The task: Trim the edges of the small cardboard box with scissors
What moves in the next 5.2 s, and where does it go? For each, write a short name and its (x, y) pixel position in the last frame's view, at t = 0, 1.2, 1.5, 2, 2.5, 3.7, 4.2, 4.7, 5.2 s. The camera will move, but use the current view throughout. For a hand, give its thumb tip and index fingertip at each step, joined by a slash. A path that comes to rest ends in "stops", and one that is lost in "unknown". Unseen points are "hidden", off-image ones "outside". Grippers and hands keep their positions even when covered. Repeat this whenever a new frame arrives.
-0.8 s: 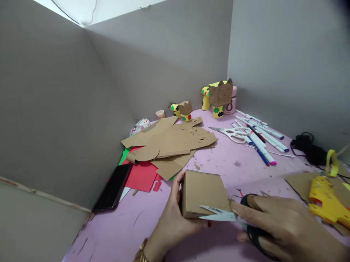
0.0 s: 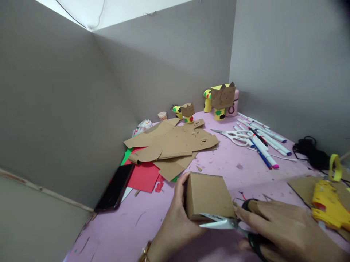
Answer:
small brown cardboard box: (209, 197) (207, 195) (207, 195) (210, 198) (211, 197) (213, 198) (212, 198) (214, 200) (198, 190)
black-handled scissors: (242, 226) (245, 221) (247, 224) (247, 227) (244, 226) (245, 225) (243, 223) (243, 226) (251, 215)
left hand: (218, 226)/(190, 174) (216, 225)/(187, 172) (217, 227)/(188, 173) (219, 232)/(189, 174) (219, 229)/(190, 173) (221, 230)/(193, 175) (220, 230)/(192, 174) (225, 234)/(197, 176) (206, 215)/(179, 170)
right hand: (247, 233)/(236, 217) (253, 223)/(240, 213) (255, 226)/(243, 219) (252, 229)/(244, 223) (252, 228)/(240, 221) (257, 217)/(240, 218) (249, 219)/(238, 215) (251, 220)/(237, 217) (256, 219)/(243, 207)

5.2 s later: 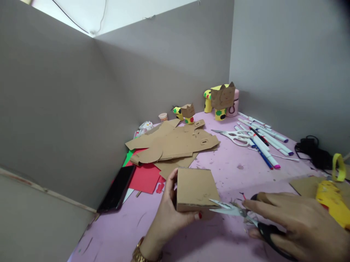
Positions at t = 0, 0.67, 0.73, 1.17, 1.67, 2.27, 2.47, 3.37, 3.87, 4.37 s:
small brown cardboard box: (197, 191) (202, 196) (204, 196) (206, 201) (207, 205) (219, 221) (205, 212) (193, 196) (190, 195) (189, 191)
black-handled scissors: (249, 216) (246, 220) (244, 221) (254, 195) (251, 200) (248, 206) (251, 194) (240, 194) (242, 197) (235, 198)
left hand: (204, 216)/(178, 171) (208, 224)/(185, 173) (211, 226)/(186, 173) (209, 232)/(189, 174) (208, 235)/(192, 176) (218, 257)/(208, 186) (190, 203)/(197, 181) (173, 183)/(199, 190) (173, 194)/(179, 180) (173, 197)/(175, 190)
right hand: (255, 220)/(242, 208) (253, 224)/(239, 213) (251, 224)/(237, 214) (249, 203)/(243, 192) unknown

